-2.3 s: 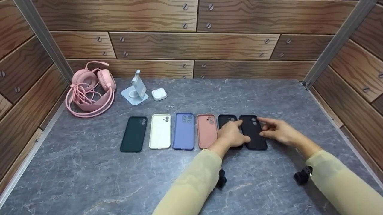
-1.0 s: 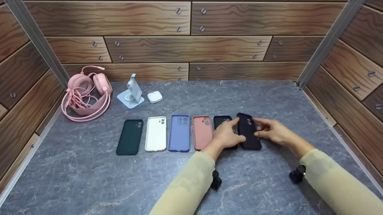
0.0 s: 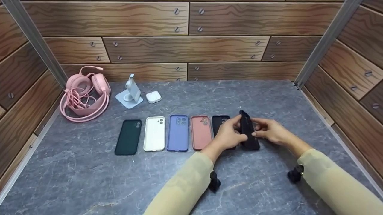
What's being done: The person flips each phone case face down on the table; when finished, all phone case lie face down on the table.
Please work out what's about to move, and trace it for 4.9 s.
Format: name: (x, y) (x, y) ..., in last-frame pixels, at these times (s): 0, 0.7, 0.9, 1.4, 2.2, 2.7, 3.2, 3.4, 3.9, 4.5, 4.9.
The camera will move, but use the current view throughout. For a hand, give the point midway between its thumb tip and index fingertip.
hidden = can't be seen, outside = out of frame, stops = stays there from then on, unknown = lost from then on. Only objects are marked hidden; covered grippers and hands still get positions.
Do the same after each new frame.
left hand: (247, 127) (247, 127) (248, 127) (255, 129) (256, 132) (256, 133) (257, 134) (257, 134) (257, 133) (255, 131) (253, 129)
right hand: (255, 128) (256, 127) (257, 125) (260, 122) (257, 122) (256, 121) (256, 122) (256, 123) (261, 121) (261, 121) (265, 122)

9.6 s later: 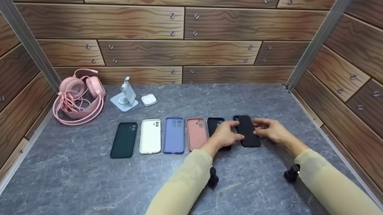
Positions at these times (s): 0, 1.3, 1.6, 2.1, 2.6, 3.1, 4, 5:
left hand: (246, 131) (215, 129) (215, 131) (216, 133) (216, 133) (216, 134) (214, 133) (218, 129)
right hand: (257, 128) (232, 129) (231, 130) (231, 132) stops

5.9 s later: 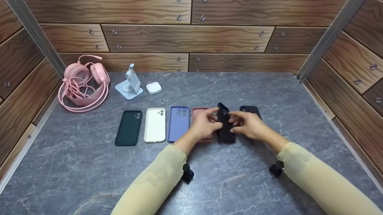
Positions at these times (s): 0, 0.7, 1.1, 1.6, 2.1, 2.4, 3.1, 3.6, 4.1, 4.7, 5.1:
black phone case: (226, 123) (230, 122) (232, 121) (231, 122) (232, 121) (233, 121) (235, 120) (235, 118) stops
left hand: (225, 119) (234, 120) (237, 120) (237, 120) (237, 120) (239, 120) (241, 121) (239, 119) (235, 119) (233, 119) (230, 117)
right hand: (234, 124) (237, 115) (237, 114) (237, 115) (236, 115) (236, 115) (241, 115) (243, 112) stops

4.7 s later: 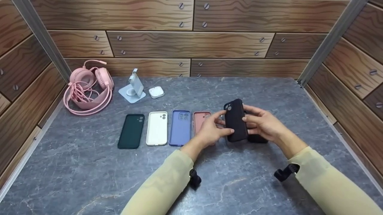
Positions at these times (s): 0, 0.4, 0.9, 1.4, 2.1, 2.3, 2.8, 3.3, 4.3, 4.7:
black phone case: (236, 120) (235, 121) (233, 121) (232, 122) (231, 125) stops
right hand: (245, 115) (246, 117) (245, 118) (244, 120) (242, 122) (242, 122) (242, 124) stops

